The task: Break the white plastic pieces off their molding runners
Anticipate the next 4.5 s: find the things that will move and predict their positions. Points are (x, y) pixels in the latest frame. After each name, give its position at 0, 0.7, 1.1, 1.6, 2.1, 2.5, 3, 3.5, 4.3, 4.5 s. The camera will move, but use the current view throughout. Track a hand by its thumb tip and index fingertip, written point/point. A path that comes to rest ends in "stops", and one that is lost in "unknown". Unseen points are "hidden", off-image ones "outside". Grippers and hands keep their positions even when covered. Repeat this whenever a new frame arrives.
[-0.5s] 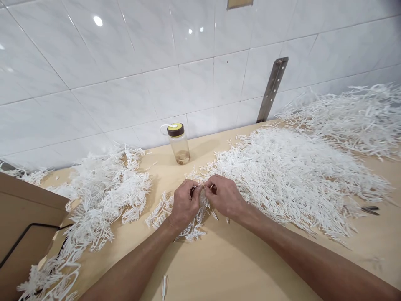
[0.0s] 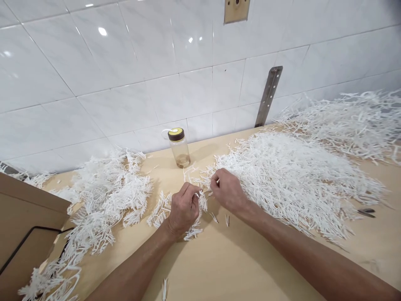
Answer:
white plastic runner with branching pieces: (198, 209) (196, 207) (196, 208) (194, 202) (202, 199) (200, 203) (196, 203) stops
left hand: (195, 191)/(201, 191) (196, 184)/(194, 186) (196, 185)/(195, 184) (190, 182)/(190, 179) (204, 197)/(207, 185) (201, 193)/(204, 193) (201, 186)/(195, 198) (203, 193)/(199, 196) (203, 190)/(197, 198) (206, 193)/(199, 199)
right hand: (213, 181)/(212, 186) (202, 194)/(206, 200) (203, 192)/(198, 189) (205, 191)/(204, 192) (204, 184)/(205, 186) (204, 187)/(205, 188) (205, 187)/(204, 189) (204, 187)/(204, 191) (209, 189)/(207, 191) (210, 189)/(207, 192)

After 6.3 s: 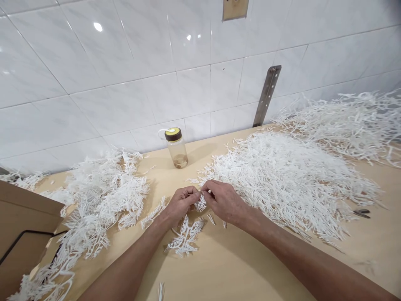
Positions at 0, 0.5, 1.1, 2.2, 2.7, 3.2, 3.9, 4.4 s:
left hand: (205, 193)/(195, 202) (200, 189)/(195, 197) (201, 190)/(197, 199) (200, 191)/(197, 201) (199, 188)/(197, 196) (201, 188)/(197, 199) (202, 191)/(197, 200) (198, 187)/(195, 196)
right hand: (206, 191)/(204, 196) (216, 176)/(214, 177) (204, 192)/(201, 195) (220, 181)/(218, 181) (209, 184)/(206, 185) (206, 193)/(201, 195) (208, 194)/(207, 198) (215, 181)/(212, 182)

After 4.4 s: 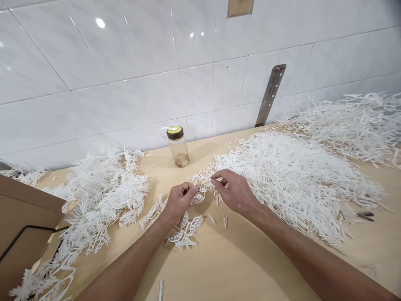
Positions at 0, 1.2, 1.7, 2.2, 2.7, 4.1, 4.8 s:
right hand: (216, 180)/(213, 181) (208, 186)/(204, 189) (216, 179)/(212, 179) (208, 192)/(206, 196) (223, 176)/(224, 178) (208, 188)/(205, 192) (212, 183)/(209, 183)

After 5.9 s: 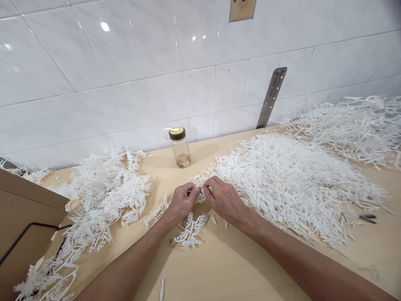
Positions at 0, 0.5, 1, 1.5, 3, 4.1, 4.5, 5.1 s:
right hand: (206, 187)/(206, 191) (219, 178)/(217, 180) (206, 189)/(204, 191) (208, 187)/(207, 191) (204, 192)/(205, 197) (209, 186)/(204, 186) (204, 190)/(200, 190) (202, 191)/(201, 192)

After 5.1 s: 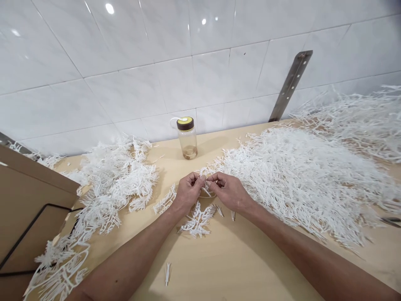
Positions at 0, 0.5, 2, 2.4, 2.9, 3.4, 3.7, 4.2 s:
left hand: (208, 176)/(203, 184) (207, 176)/(202, 184) (208, 176)/(205, 185) (207, 174)/(205, 183) (208, 176)/(203, 186) (208, 177)/(201, 187) (212, 184)/(205, 191) (198, 170)/(204, 178)
right hand: (209, 183)/(207, 184) (208, 184)/(207, 187) (221, 173)/(221, 173) (215, 181)/(210, 177) (213, 182)/(212, 184) (213, 184)/(213, 186) (218, 179)/(218, 184) (234, 162)/(235, 164)

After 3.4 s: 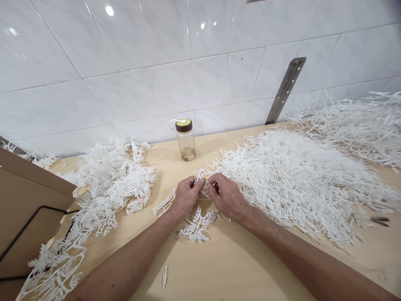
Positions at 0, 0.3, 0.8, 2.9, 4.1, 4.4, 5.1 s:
white plastic runner with branching pieces: (200, 196) (201, 201) (199, 191) (185, 180) (196, 182) (197, 181) (193, 182)
left hand: (206, 178)/(199, 189) (210, 185)/(203, 193) (197, 171)/(202, 179) (174, 162)/(180, 168) (188, 165)/(191, 166) (196, 168)/(197, 172) (193, 166)/(191, 171)
right hand: (211, 186)/(211, 188) (215, 181)/(216, 185) (231, 164)/(232, 166) (230, 162)/(226, 164) (205, 166)/(208, 172) (210, 164)/(213, 168) (203, 177)/(205, 187)

